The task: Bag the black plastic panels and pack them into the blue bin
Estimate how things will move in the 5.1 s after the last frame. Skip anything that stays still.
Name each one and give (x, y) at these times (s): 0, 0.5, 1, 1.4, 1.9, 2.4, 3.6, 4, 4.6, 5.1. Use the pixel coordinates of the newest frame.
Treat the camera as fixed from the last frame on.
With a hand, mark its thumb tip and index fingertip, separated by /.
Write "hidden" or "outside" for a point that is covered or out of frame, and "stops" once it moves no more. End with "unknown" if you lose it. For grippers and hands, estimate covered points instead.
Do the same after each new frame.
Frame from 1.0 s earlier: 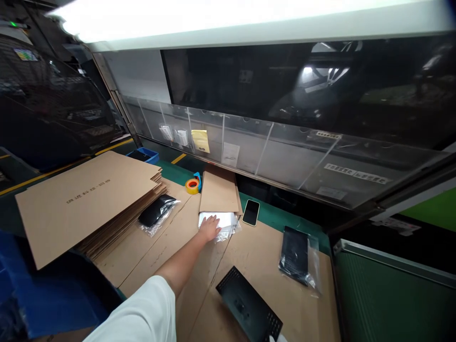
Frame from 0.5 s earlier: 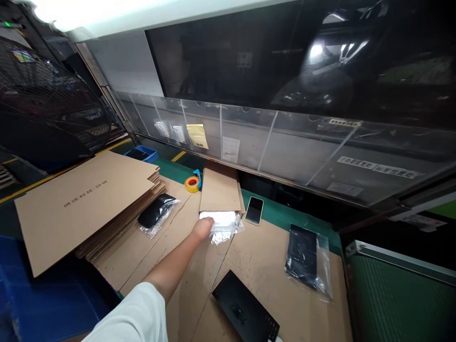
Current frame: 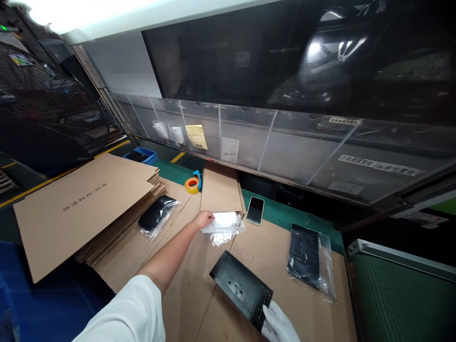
black perforated plastic panel: (241, 289) (232, 244) (235, 235) (236, 240) (231, 242) (233, 236) (219, 268) (223, 287) (182, 325) outside
clear plastic bag: (223, 224) (226, 223) (223, 225) (223, 226) (225, 225) (226, 225) (212, 259) (209, 295) outside outside
left hand: (211, 220)/(214, 220) (213, 221)/(218, 220) (213, 226)/(222, 223) (209, 226)/(218, 220) (212, 227)/(220, 224) (216, 237)/(227, 231) (215, 295)/(232, 281) (192, 334)/(206, 321) outside outside
right hand: (263, 300)/(256, 296) (248, 250)/(245, 249) (244, 244)/(243, 242) (251, 250)/(248, 247) (249, 250)/(246, 247) (243, 246)/(242, 244) (236, 282)/(232, 274) (243, 316)/(241, 301) outside outside

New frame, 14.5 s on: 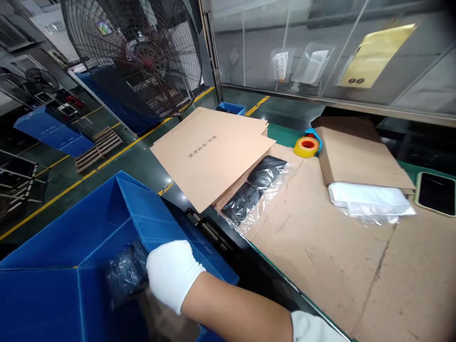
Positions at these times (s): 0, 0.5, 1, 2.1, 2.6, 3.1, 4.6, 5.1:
large blue bin with flaps: (114, 271) hidden (147, 273) hidden hidden hidden hidden hidden
right hand: (162, 288)/(158, 291) (177, 228)/(176, 232) (196, 219)/(193, 221) unknown

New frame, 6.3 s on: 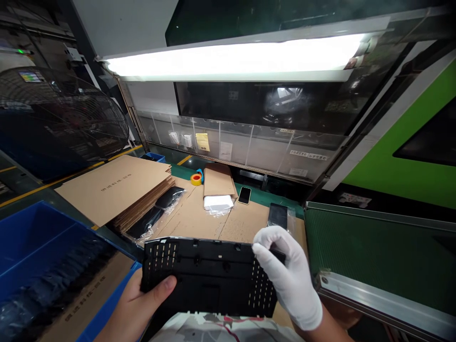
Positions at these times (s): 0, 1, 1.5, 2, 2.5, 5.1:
black perforated plastic panel: (211, 276) (215, 280) (226, 225) (227, 224) (235, 221) hidden
left hand: (178, 271)/(178, 263) (172, 264)/(180, 264) (182, 240)/(187, 222) (196, 230)/(186, 203) (240, 222)/(234, 188) (215, 201)/(213, 202)
right hand: (256, 244)/(268, 256) (262, 237)/(244, 225) (260, 235)/(256, 221) (255, 231)/(251, 223) (254, 229)/(252, 222) unknown

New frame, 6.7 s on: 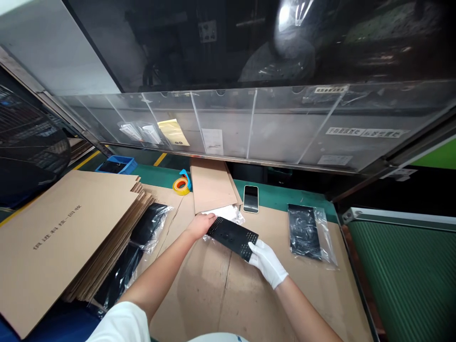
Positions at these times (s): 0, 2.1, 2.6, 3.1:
clear plastic bag: (222, 222) outside hidden hidden
left hand: (210, 223)/(217, 219) outside unknown

